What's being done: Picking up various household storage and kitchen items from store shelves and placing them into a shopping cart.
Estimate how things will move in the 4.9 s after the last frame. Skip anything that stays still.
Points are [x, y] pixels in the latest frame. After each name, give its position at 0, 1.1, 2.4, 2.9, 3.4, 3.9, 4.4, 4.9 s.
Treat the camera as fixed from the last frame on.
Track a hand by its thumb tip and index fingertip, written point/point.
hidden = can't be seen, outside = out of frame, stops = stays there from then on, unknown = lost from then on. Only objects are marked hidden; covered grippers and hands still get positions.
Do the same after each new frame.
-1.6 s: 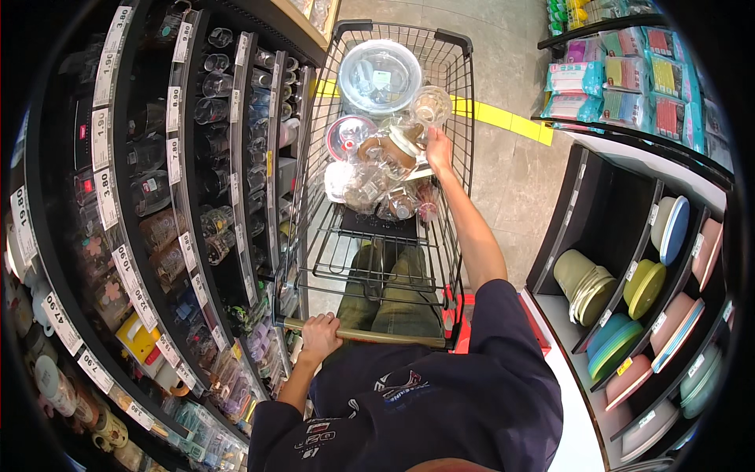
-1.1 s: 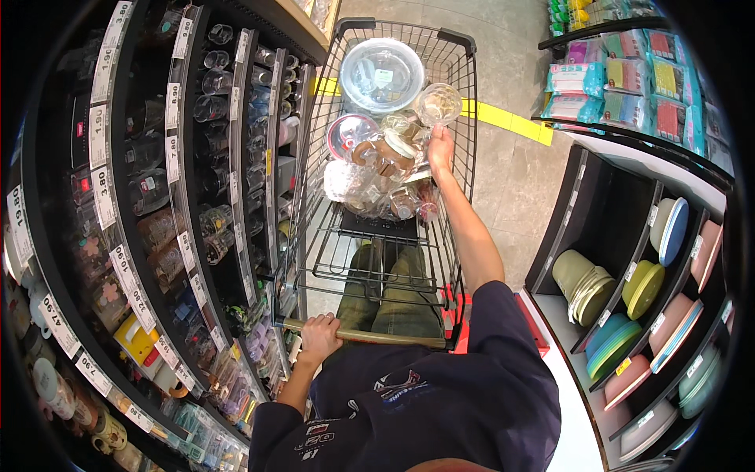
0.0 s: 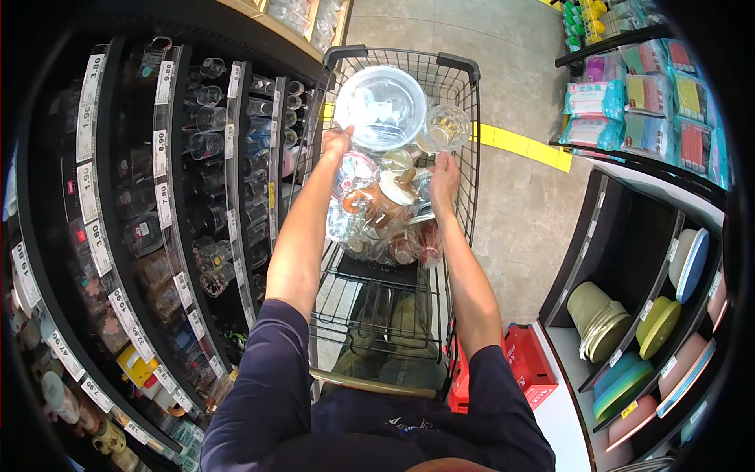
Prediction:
black wire shopping cart: [387, 215] [387, 215] [387, 215] [387, 215] [387, 215] [387, 215] [388, 204] [373, 193]
clear glass mug: [446, 129] [434, 99] [439, 107] hidden hidden hidden [431, 40] [431, 40]
large round clear lidded container: [380, 109] [337, 130] [347, 147] [389, 108] [383, 107] [382, 102] [372, 30] [372, 30]
left hand: [353, 127]/[345, 136] [299, 175]/[300, 183] [304, 200]/[306, 210] [352, 133]/[351, 145] [348, 132]/[347, 140] [353, 126]/[352, 135] [345, 132]/[344, 136] [263, 227]/[266, 226]
right hand: [445, 153]/[439, 160] [443, 118]/[440, 123] [446, 125]/[449, 122] [429, 153]/[435, 141] [436, 252]/[437, 237] [456, 364]/[459, 351] [460, 352]/[464, 341] [464, 317]/[464, 309]

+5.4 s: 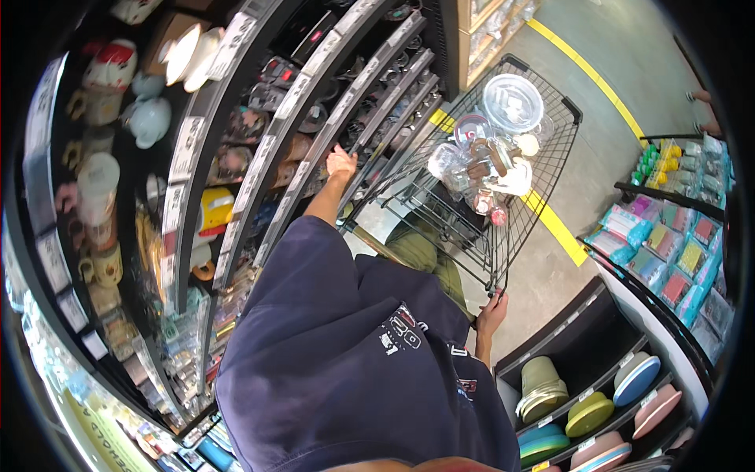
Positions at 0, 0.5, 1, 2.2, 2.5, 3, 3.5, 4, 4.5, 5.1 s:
black wire shopping cart: [484, 177] [480, 158] [488, 155] [495, 163] [496, 161] [495, 165] [498, 161] stops
dark tinted glass cup: hidden hidden hidden [382, 129] [439, 108] [557, 143] [545, 146] [536, 149] [533, 149] [539, 146]
left hand: [357, 154]/[338, 145] [338, 138]/[326, 144] [351, 140]/[336, 154] [378, 133]/[360, 140] [442, 122]/[422, 118] [546, 158]/[550, 140] [538, 162]/[545, 139] [532, 165]/[534, 141] [531, 165]/[534, 142] [534, 161]/[541, 140]
right hand: [498, 295]/[499, 290] [499, 282]/[501, 277] [504, 281]/[505, 277] [503, 280]/[503, 275] [500, 283]/[501, 277] [491, 289]/[492, 282] [486, 294]/[488, 287] stops

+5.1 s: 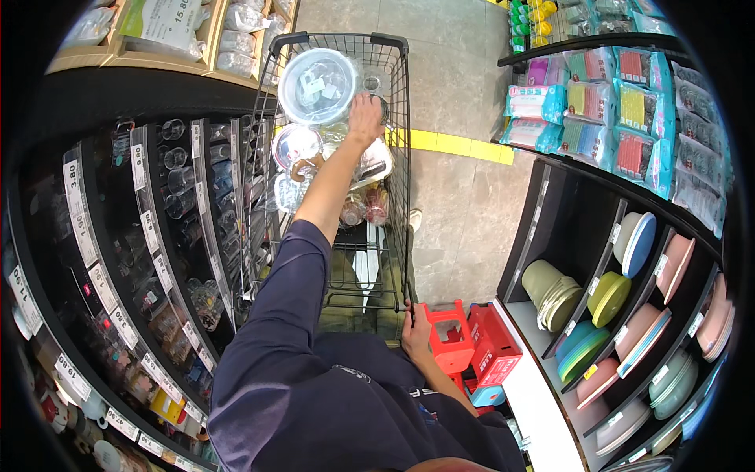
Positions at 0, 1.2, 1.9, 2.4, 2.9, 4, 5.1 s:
black wire shopping cart: [334, 175] [333, 173] [334, 170] [334, 168] [331, 179] [364, 162] [382, 98]
dark tinted glass cup: [374, 111] [381, 82] [381, 84] [383, 88] outside stops
left hand: [382, 127]/[373, 102] [382, 98]/[383, 72] [383, 102]/[383, 74] [385, 101]/[382, 72] [376, 123]/[364, 98] [341, 277]/[320, 266] [392, 228]/[382, 217]
right hand: [410, 313]/[410, 303] [409, 315]/[409, 304] [409, 316]/[408, 305] [408, 316]/[409, 305] [412, 308]/[413, 299] [468, 219]/[475, 207] [473, 193]/[485, 201]

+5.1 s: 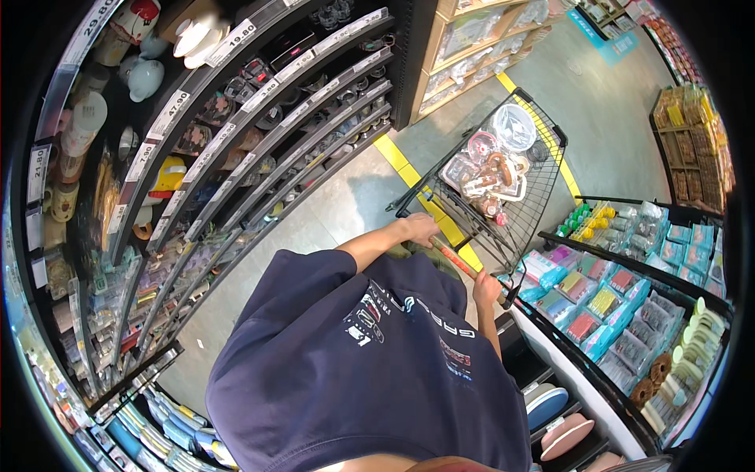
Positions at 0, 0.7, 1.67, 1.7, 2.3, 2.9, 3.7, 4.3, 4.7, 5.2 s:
black wire shopping cart: [490, 183] [498, 167] [500, 166] [497, 164] [510, 168] [509, 185] [504, 190] [495, 191] stops
small clear drinking glass: hidden [370, 84] [364, 90] [362, 91] [476, 203] [524, 237] [545, 256] [515, 225] [498, 210] [490, 212]
left hand: [430, 246]/[429, 236] [377, 89]/[367, 86] [369, 88]/[368, 92] [372, 92]/[371, 95] [465, 209]/[463, 206] [447, 211]/[445, 209] [427, 217]/[418, 218] [413, 231]/[406, 233] [410, 235]/[403, 237] [409, 241]/[404, 242]
right hand: [482, 269]/[482, 281] [484, 278]/[482, 287] [483, 279]/[480, 288] [483, 278]/[480, 287] [492, 223]/[503, 209] [523, 246]/[508, 237] [535, 252]/[535, 245] [508, 240]/[507, 234] [497, 214]/[493, 213] [494, 208]/[493, 212]

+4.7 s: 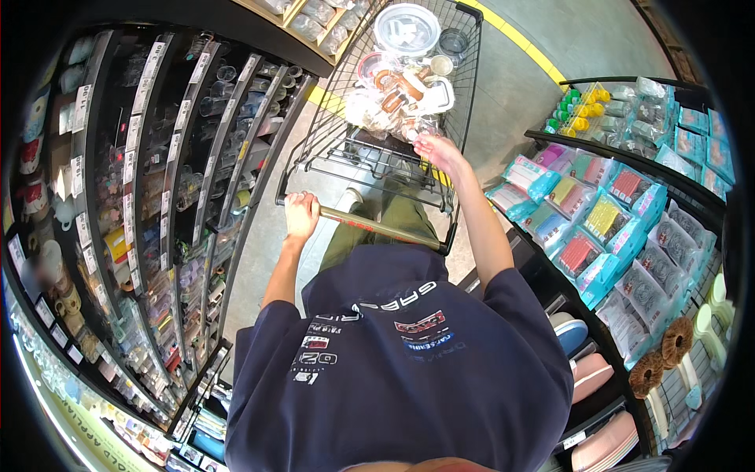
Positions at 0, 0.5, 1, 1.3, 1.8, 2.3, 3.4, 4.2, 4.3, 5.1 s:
black wire shopping cart: [395, 116] [389, 113] [391, 106] [387, 104] [392, 104] [390, 106] [393, 105] [380, 113] [376, 114] [373, 160]
left hand: [315, 199]/[312, 203] [316, 205]/[313, 207] [318, 206]/[316, 208] [317, 211]/[316, 212] [316, 213]/[316, 215] [314, 214]/[314, 217] [312, 215]/[313, 217] [323, 198]/[319, 201] [323, 196]/[320, 199] [331, 225]/[328, 227]
right hand: [420, 136]/[417, 135] [437, 124]/[438, 128] [446, 121]/[449, 128] [434, 121]/[444, 127] [431, 130]/[441, 128] [431, 121]/[445, 126] [427, 122]/[439, 123] [425, 178]/[432, 165] [412, 211]/[419, 195] [416, 255]/[423, 250]

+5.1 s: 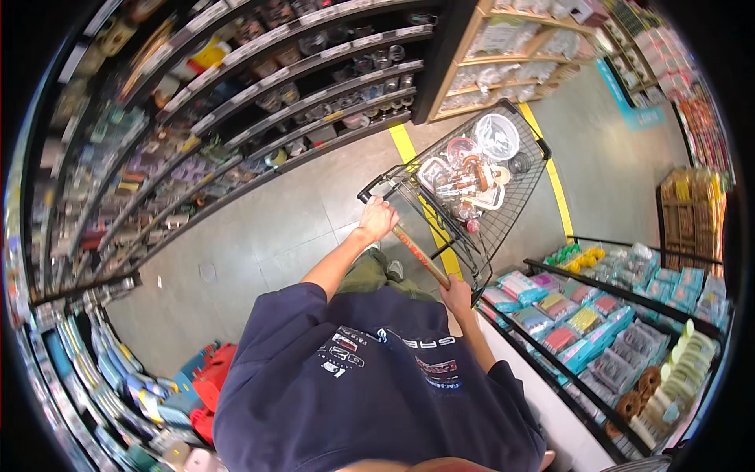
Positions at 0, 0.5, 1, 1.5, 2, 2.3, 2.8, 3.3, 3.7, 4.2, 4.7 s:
black wire shopping cart: [466, 189] [450, 216] [429, 228] [397, 246] [368, 256] [350, 262] [321, 274] [301, 277] [280, 287] [282, 297] [272, 300]
left hand: [396, 215]/[388, 216] [374, 248]/[367, 251] [360, 272]/[355, 275] [351, 296]/[346, 297] [339, 316]/[334, 317] [333, 324]/[330, 325] [325, 333]/[324, 337] [320, 334]/[322, 339] [314, 335]/[319, 340] [328, 337]/[331, 343] [347, 332]/[340, 341]
right hand: [442, 284]/[450, 283] [429, 310]/[435, 301] [424, 319]/[429, 313] [420, 332]/[425, 323] [417, 337]/[416, 326] [413, 334]/[410, 323] [404, 326]/[400, 317] [394, 297]/[394, 294] [378, 286]/[374, 279] [362, 274]/[358, 266] [357, 264]/[354, 256]

